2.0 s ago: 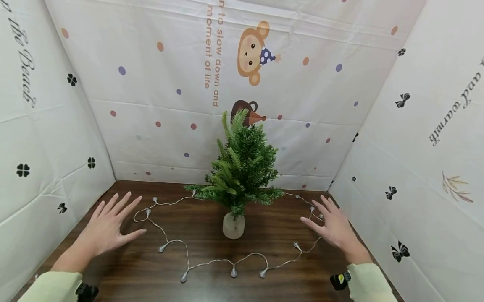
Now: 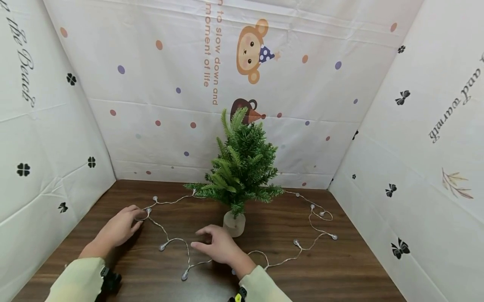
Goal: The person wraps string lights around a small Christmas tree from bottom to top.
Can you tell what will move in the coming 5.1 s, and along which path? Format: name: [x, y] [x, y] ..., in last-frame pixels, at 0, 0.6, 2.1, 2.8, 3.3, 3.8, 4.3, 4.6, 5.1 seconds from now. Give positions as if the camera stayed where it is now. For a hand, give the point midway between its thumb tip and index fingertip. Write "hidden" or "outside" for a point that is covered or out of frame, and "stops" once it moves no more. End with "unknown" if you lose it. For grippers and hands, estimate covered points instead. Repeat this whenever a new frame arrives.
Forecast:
white string lights with round bulbs: [185, 243] [174, 240] [170, 242] [188, 230] [210, 222] [222, 214] [227, 209] [228, 209] [220, 219]
left hand: [143, 222] [143, 225] [139, 222] [149, 210] [159, 198] [166, 185] [172, 167] [175, 164] [171, 169]
right hand: [193, 242] [178, 243] [180, 248] [197, 239] [230, 234] [260, 235] [276, 233] [275, 240] [259, 259]

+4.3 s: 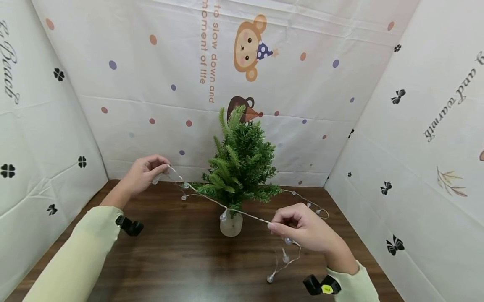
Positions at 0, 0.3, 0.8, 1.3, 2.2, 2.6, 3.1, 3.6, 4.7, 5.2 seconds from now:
white string lights with round bulbs: [226, 210] [227, 210] [218, 220] [210, 225] [252, 201] [284, 197] [303, 196] [308, 193] [308, 203] [308, 200]
left hand: [167, 167] [171, 164] [167, 169] [164, 169] [181, 158] [194, 172] [205, 189] [216, 199] [297, 174] [307, 157]
right hand: [276, 234] [276, 242] [260, 261] [245, 261] [311, 207] [350, 196] [371, 189] [363, 175] [310, 151] [314, 154]

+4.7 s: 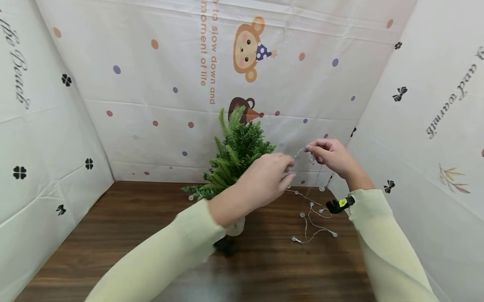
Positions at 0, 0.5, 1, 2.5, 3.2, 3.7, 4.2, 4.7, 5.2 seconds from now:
white string lights with round bulbs: [309, 201] [308, 198] [307, 198] [309, 194] [306, 199] [283, 192] [251, 202] stops
left hand: [296, 172] [307, 156] [305, 155] [305, 166] [301, 178] [295, 153] [224, 94] [222, 107] [240, 108]
right hand: [309, 150] [313, 153] [314, 173] [338, 162] [317, 126] [303, 120] [280, 114] [256, 104] [245, 104]

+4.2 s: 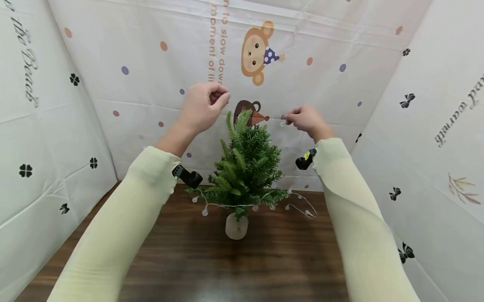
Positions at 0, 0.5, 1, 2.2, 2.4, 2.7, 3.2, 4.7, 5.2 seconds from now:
left hand: [232, 97] [229, 109] [247, 111] [229, 111] [224, 109] [213, 110] [206, 113] [189, 138] [189, 140]
right hand: [287, 117] [262, 107] [252, 107] [277, 122] [281, 122] [298, 126] [304, 110] [300, 100] [283, 103]

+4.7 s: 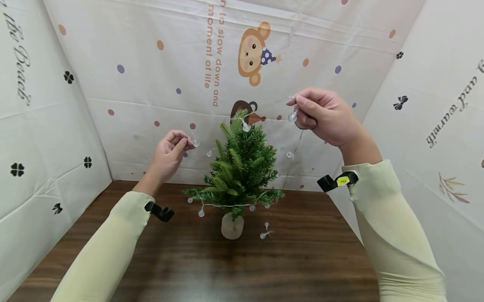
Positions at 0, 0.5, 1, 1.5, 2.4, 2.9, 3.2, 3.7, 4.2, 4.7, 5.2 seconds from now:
white string lights with round bulbs: [252, 206] [252, 205] [232, 171] [246, 196] [260, 183] [235, 180] [234, 180] [299, 217] [312, 194] [306, 195] [251, 178]
left hand: [186, 138] [186, 139] [192, 156] [195, 172] [230, 166] [301, 169] [301, 165] [296, 154] [298, 160] [295, 163] [266, 114]
right hand: [297, 101] [280, 103] [275, 148] [300, 184] [307, 163] [303, 160] [309, 160] [309, 185] [327, 171] [313, 121] [290, 115]

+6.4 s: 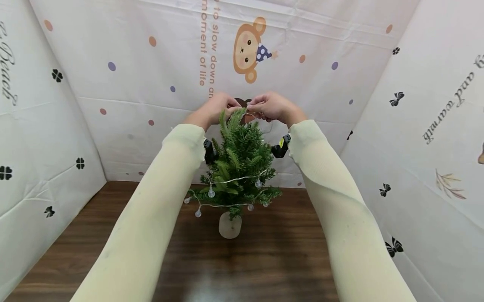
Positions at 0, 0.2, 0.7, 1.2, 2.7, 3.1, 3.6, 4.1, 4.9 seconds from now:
left hand: [242, 108] [244, 110] [242, 112] [240, 112] [243, 87] [239, 89] [228, 96] [211, 103] [206, 125]
right hand: [249, 108] [248, 107] [252, 113] [280, 124] [251, 76] [250, 83] [267, 97] [275, 101] [246, 128]

